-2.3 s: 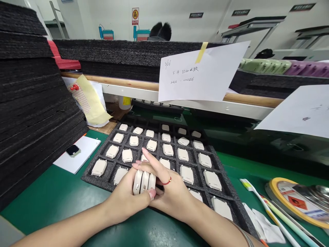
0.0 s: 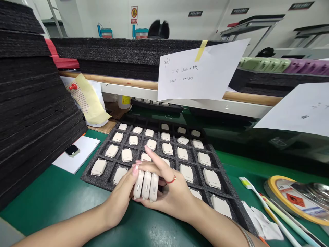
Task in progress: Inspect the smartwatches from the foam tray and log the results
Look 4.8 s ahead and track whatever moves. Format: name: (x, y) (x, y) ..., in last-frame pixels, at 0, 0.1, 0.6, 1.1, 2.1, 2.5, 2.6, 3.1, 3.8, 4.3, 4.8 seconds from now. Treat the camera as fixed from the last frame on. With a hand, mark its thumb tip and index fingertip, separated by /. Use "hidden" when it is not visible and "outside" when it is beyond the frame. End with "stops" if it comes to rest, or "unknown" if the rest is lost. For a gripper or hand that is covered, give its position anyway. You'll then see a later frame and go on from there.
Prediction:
beige smartwatch: (154, 187) (157, 188) (158, 188) (159, 187) (145, 182) (152, 183) (153, 185) (153, 184) (153, 185) (157, 191) (158, 196)
beige smartwatch: (147, 185) (149, 186) (151, 187) (150, 186) (136, 176) (142, 179) (144, 181) (145, 182) (145, 184) (148, 191) (149, 196)
beige smartwatch: (139, 184) (141, 185) (142, 186) (142, 186) (129, 174) (135, 178) (136, 181) (136, 181) (136, 184) (139, 193) (140, 198)
left hand: (136, 165)/(153, 167) (140, 166)/(155, 168) (140, 169)/(154, 174) (144, 172)/(156, 171) (135, 171)/(131, 162) (150, 176)/(143, 166) (154, 179)/(145, 168) (163, 199)/(154, 178) (165, 202)/(157, 184) (164, 203)/(162, 182) (161, 202)/(165, 186)
right hand: (138, 197)/(147, 146) (137, 201)/(148, 145) (138, 202)/(147, 146) (139, 203)/(148, 145) (136, 197)/(141, 140) (139, 198)/(143, 145) (139, 199)/(145, 146) (146, 200)/(134, 163) (157, 164)/(132, 167) (163, 162)/(139, 155) (158, 163)/(138, 157)

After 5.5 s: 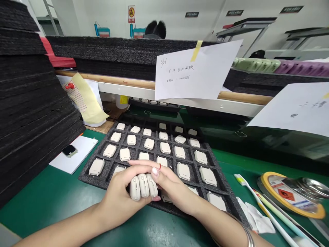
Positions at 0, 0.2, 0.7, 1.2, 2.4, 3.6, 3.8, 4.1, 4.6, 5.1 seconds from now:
beige smartwatch: (152, 185) (152, 185) (152, 187) (153, 187) (152, 185) (155, 183) (154, 177) (157, 176) (159, 178) (152, 179)
beige smartwatch: (144, 186) (143, 185) (144, 186) (145, 187) (144, 185) (148, 185) (147, 176) (150, 174) (151, 176) (145, 177)
beige smartwatch: (135, 188) (135, 188) (135, 189) (136, 189) (135, 188) (140, 190) (139, 177) (142, 172) (143, 175) (137, 176)
left hand: (155, 194)/(158, 173) (154, 195)/(159, 170) (155, 198)/(159, 172) (157, 198)/(159, 173) (156, 200)/(159, 166) (155, 198)/(159, 169) (160, 209)/(138, 146) (141, 157)/(157, 164) (142, 161)/(155, 168) (160, 193)/(151, 181)
right hand: (149, 166)/(130, 163) (150, 168)/(130, 163) (152, 183)/(130, 168) (150, 185)/(129, 170) (151, 164)/(130, 163) (133, 198)/(139, 152) (133, 191)/(146, 143) (137, 190)/(153, 136) (137, 193)/(154, 138) (134, 202)/(144, 146)

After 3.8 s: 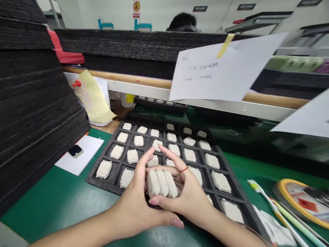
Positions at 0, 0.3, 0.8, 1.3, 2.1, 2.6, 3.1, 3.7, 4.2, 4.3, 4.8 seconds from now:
beige smartwatch: (171, 184) (175, 183) (178, 187) (169, 187) (171, 189) (158, 178) (159, 183) (158, 187) stops
beige smartwatch: (162, 183) (166, 181) (169, 184) (161, 184) (162, 188) (148, 183) (146, 185) (144, 188) stops
beige smartwatch: (153, 184) (158, 179) (160, 182) (153, 183) (154, 190) (142, 186) (140, 184) (139, 190) stops
left hand: (181, 222)/(150, 149) (157, 162)/(171, 169) (160, 168)/(170, 174) (179, 203)/(166, 188) (178, 203)/(172, 176) (152, 160)/(165, 175) (156, 165)/(166, 179) (150, 165)/(168, 180) (152, 167)/(166, 180) stops
right hand: (149, 199)/(158, 145) (152, 198)/(170, 140) (153, 201)/(174, 143) (150, 212)/(163, 152) (187, 165)/(179, 177) (156, 190)/(160, 184) (168, 182)/(170, 188) (153, 213)/(158, 170) (157, 204)/(158, 171) (160, 198)/(157, 169) (157, 205)/(158, 171)

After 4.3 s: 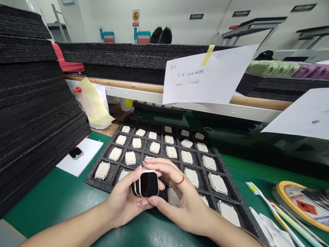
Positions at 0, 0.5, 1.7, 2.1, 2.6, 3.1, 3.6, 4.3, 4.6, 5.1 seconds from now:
beige smartwatch: (149, 184) (148, 185) (150, 190) (152, 187) (152, 186) (151, 184) (151, 184) (157, 182) (169, 178) (164, 178)
beige smartwatch: (137, 186) (136, 187) (138, 182) (137, 182) (135, 180) (136, 181) (137, 180) (140, 178) (139, 175) (136, 173)
beige smartwatch: (133, 188) (132, 189) (134, 180) (131, 177) (129, 176) (129, 175) (130, 175) (131, 176) (131, 176) (129, 174)
left hand: (144, 166)/(157, 176) (143, 166)/(158, 177) (150, 171)/(158, 185) (144, 165)/(152, 178) (147, 168)/(154, 177) (148, 167)/(155, 171) (148, 168)/(152, 175) (152, 170)/(152, 176) (152, 174)/(152, 171) (149, 172)/(146, 168)
right hand: (152, 196)/(148, 168) (149, 203)/(148, 170) (148, 205)/(147, 177) (149, 201)/(152, 169) (149, 200)/(153, 171) (149, 194)/(151, 169) (150, 194)/(153, 171) (152, 202)/(155, 164) (164, 195)/(166, 157) (154, 190)/(155, 166)

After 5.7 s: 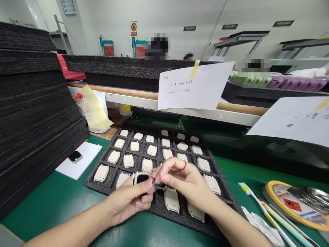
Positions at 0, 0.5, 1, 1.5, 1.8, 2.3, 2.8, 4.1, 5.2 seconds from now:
beige smartwatch: (160, 184) (161, 179) (159, 180) (160, 179) (161, 181) (158, 177) hidden (158, 173) (158, 173)
beige smartwatch: (142, 181) (138, 179) (138, 180) (137, 180) (135, 180) (144, 181) (149, 187) (151, 190) (149, 190)
beige smartwatch: (135, 182) (132, 183) (132, 184) (131, 185) (130, 188) (134, 185) (138, 193) (138, 195) (138, 188)
left hand: (154, 180)/(153, 182) (147, 172)/(148, 172) (146, 173)/(147, 172) (144, 169)/(147, 172) (141, 165)/(143, 177) (142, 163)/(154, 177) (146, 170)/(151, 185) (143, 168)/(163, 184) (149, 172)/(155, 186)
right hand: (161, 172)/(162, 174) (156, 167)/(158, 170) (157, 172)/(155, 172) (151, 190)/(149, 171) (156, 190)/(155, 174) (160, 185)/(155, 170) (155, 182)/(147, 180) (170, 161)/(166, 162) (144, 210)/(143, 174)

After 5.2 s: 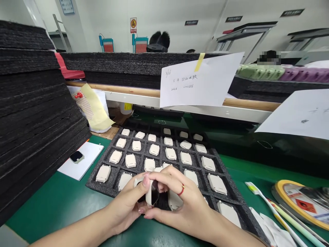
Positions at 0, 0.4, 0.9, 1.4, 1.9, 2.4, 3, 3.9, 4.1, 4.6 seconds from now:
beige smartwatch: (152, 192) (150, 191) (150, 191) (167, 160) (169, 169) stops
beige smartwatch: (140, 190) (139, 193) (137, 193) (138, 182) (149, 185) (153, 189) (150, 189) (151, 190) (150, 189) (154, 193)
left hand: (151, 173)/(158, 187) (145, 167)/(155, 183) (146, 167)/(157, 186) (140, 160)/(150, 170) (145, 163)/(159, 181) (150, 166)/(160, 188) (142, 163)/(164, 180) (144, 165)/(161, 182) (143, 165)/(161, 181) (143, 163)/(155, 184)
right hand: (147, 213)/(145, 176) (150, 205)/(149, 174) (146, 210)/(144, 171) (165, 169)/(164, 151) (157, 193)/(155, 164) (155, 190)/(159, 192) (172, 166)/(172, 160) (168, 207)/(151, 202) (166, 206)/(146, 202) (147, 207)/(149, 176)

